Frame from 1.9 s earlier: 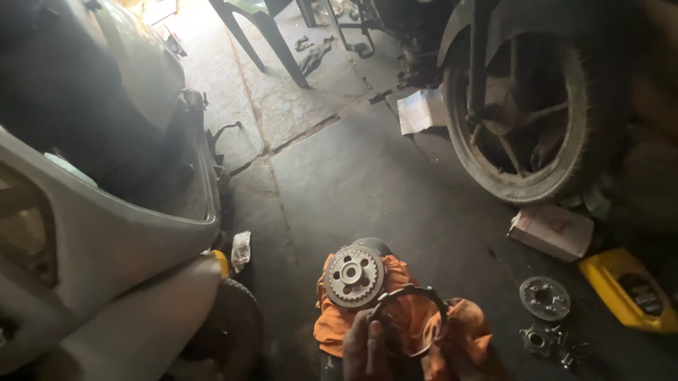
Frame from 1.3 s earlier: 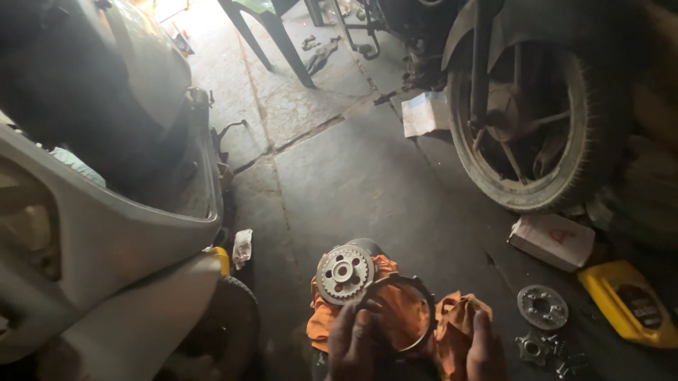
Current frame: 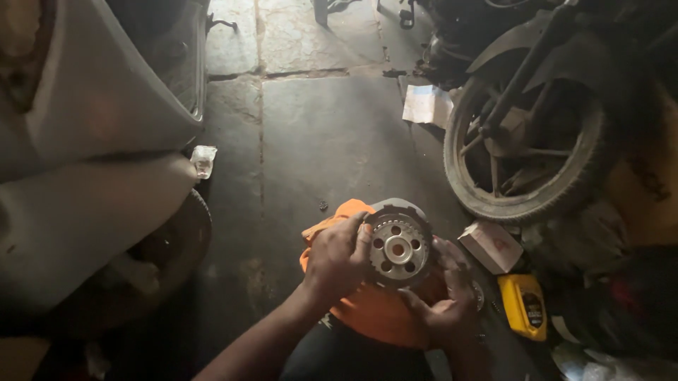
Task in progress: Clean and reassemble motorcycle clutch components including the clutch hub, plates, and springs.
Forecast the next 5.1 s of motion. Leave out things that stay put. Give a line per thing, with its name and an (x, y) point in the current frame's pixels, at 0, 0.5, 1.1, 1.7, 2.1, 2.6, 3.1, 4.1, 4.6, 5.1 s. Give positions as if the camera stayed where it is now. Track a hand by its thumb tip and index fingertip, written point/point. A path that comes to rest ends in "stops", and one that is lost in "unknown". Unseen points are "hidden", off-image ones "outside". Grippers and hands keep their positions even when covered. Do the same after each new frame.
tabbed clutch friction ring: (397, 248) (394, 255) (395, 254) (395, 254) (396, 251) (412, 262) (432, 274) (426, 278) (425, 282) (403, 268)
left hand: (367, 226)/(363, 213) (363, 244)/(360, 220) (351, 243)/(360, 221) (351, 251)/(354, 237) (353, 253)/(356, 240) (364, 264)/(366, 255) (366, 275)/(373, 265) (362, 281)/(370, 271) (359, 283)/(368, 274) (358, 253)/(359, 252)
right hand: (402, 292)/(439, 242) (399, 301)/(432, 253) (402, 302)/(438, 256) (409, 294)/(440, 263) (410, 294)/(433, 267) (435, 309)/(458, 282) (453, 337)/(489, 298) (452, 337)/(482, 303) (461, 330)/(489, 306) (449, 280)/(458, 271)

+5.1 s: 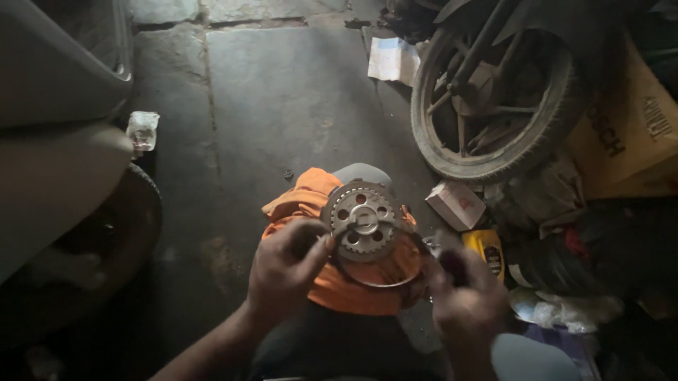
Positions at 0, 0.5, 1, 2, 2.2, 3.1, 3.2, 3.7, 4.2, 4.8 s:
tabbed clutch friction ring: (379, 254) (364, 221) (362, 230) (369, 228) stops
left hand: (329, 240)/(330, 237) (328, 201)/(326, 194) (319, 237)/(318, 206) (312, 232)/(322, 209) (307, 229)/(319, 207) (315, 233)/(323, 212) (320, 234)/(325, 209) (316, 232)/(325, 207) (320, 231)/(326, 210) (330, 252)/(325, 233)
right hand: (428, 260)/(436, 251) (400, 211)/(402, 205) (390, 261)/(410, 217) (407, 273)/(408, 245) (398, 271)/(411, 235) (404, 272)/(407, 260) (399, 274)/(410, 247) (394, 279)/(406, 252) (388, 284)/(399, 260) (400, 278)/(404, 260)

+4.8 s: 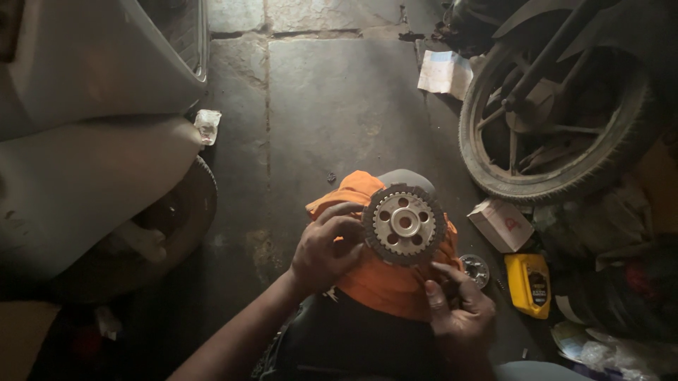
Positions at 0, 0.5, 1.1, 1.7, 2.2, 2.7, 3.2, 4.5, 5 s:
toothed clutch hub with stacked plates: (404, 223) (404, 223) (404, 223) (404, 223) (404, 223) (404, 223) (404, 223) (602, 277) (608, 222)
tabbed clutch friction ring: (404, 224) (404, 224) (404, 224) (404, 224) (404, 224) (404, 224) (404, 224) (607, 276) (610, 221)
left hand: (362, 246)/(360, 228) (363, 246)/(362, 231) (365, 244)/(361, 233) (360, 242)/(360, 231) (353, 232)/(355, 221) (353, 237)/(353, 225) (334, 220)/(335, 204) (590, 229)/(587, 213) (555, 196)/(571, 200)
right hand: (429, 281)/(434, 264) (416, 277)/(429, 261) (410, 274)/(426, 266) (412, 267)/(426, 262) (418, 261)/(430, 255) (420, 255)/(428, 251) (427, 252)/(429, 250) (561, 312)/(561, 294) (535, 285)/(526, 293)

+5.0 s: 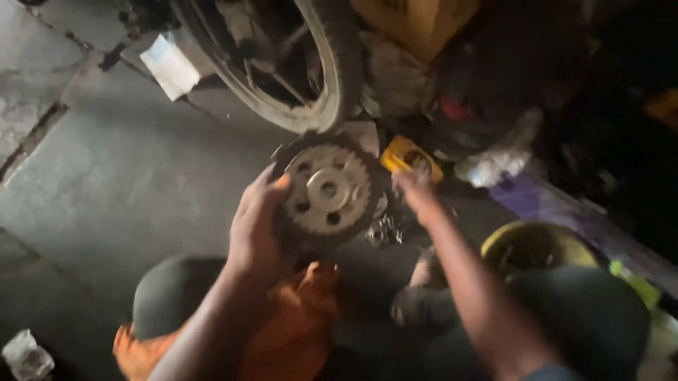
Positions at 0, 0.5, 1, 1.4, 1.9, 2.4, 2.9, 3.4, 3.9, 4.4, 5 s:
toothed clutch hub with stacked plates: (326, 190) (289, 154) (290, 143) (235, 121) (252, 135) (361, 165) (386, 172) (398, 179) stops
tabbed clutch friction ring: (325, 190) (287, 152) (288, 141) (234, 121) (250, 135) hidden hidden hidden hidden hidden hidden
round silver pressure plate: (379, 204) (368, 208) (365, 196) (300, 227) (465, 194) (419, 159) (410, 183) (418, 190) (417, 187) (406, 185) (400, 180)
left hand: (285, 181)/(308, 157) (245, 157)/(264, 144) (250, 149)/(263, 135) (206, 139)/(222, 115) (217, 131)/(247, 104) (332, 167)/(366, 140) (338, 175)/(377, 165) (342, 174)/(380, 165) (342, 176)/(383, 171) (341, 177)/(381, 171) (336, 177)/(375, 170)
right hand: (394, 175)/(396, 183) (361, 227)/(370, 188) (349, 205)/(373, 178) (311, 211)/(309, 185) (450, 220)/(452, 172) (421, 220)/(446, 112) (422, 236)/(428, 140) (438, 241)/(426, 135) (437, 239)/(433, 131) (423, 235)/(426, 130) (415, 228)/(429, 133)

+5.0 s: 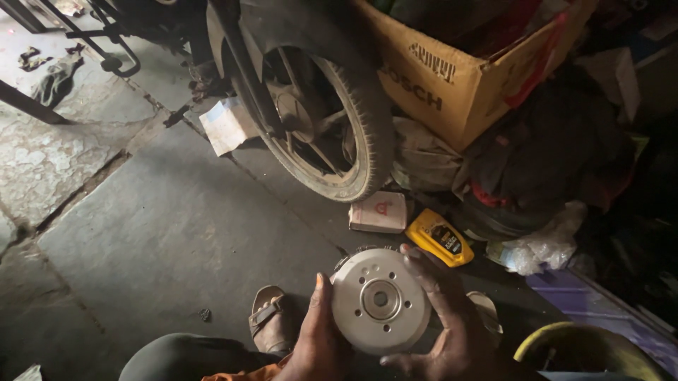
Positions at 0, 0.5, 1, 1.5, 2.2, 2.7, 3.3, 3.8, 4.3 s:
toothed clutch hub with stacked plates: (380, 300) (377, 299) (379, 300) (383, 298) (387, 289) (368, 287) (375, 309) stops
round silver pressure plate: (380, 301) (378, 300) (380, 305) (386, 305) (386, 306) (353, 293) (358, 315) stops
left hand: (319, 279)/(365, 271) (341, 293)/(366, 268) (349, 296)/(370, 272) (356, 305)/(370, 271) (362, 322)/(372, 272) (330, 256)/(350, 254) (337, 271)/(360, 267) (341, 274)/(359, 272) (343, 274)/(358, 270)
right hand: (386, 367)/(412, 259) (401, 343)/(418, 250) (419, 296)/(396, 284) (424, 304)/(407, 288) (423, 321)/(415, 281) unknown

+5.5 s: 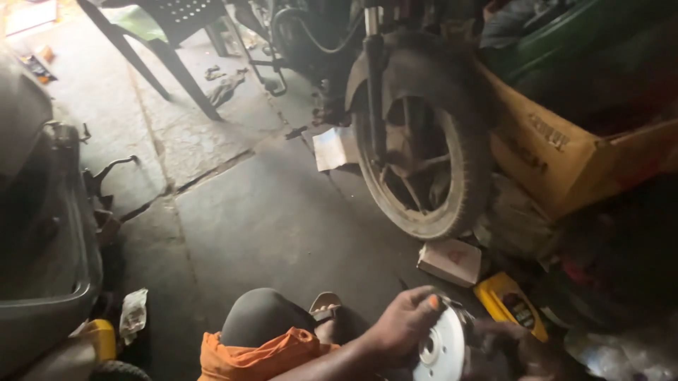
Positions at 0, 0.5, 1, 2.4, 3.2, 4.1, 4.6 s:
toothed clutch hub with stacked plates: (460, 342) (473, 329) (457, 345) (450, 301) (453, 292) (457, 302) (430, 270)
round silver pressure plate: (440, 346) (456, 339) (438, 344) (451, 301) (452, 294) (457, 304) (430, 272)
left hand: (439, 299)/(452, 307) (447, 301)/(459, 308) (441, 289)/(445, 305) (428, 266)/(436, 270) (423, 271)/(436, 264) (441, 286)/(453, 273) (409, 260)/(419, 246)

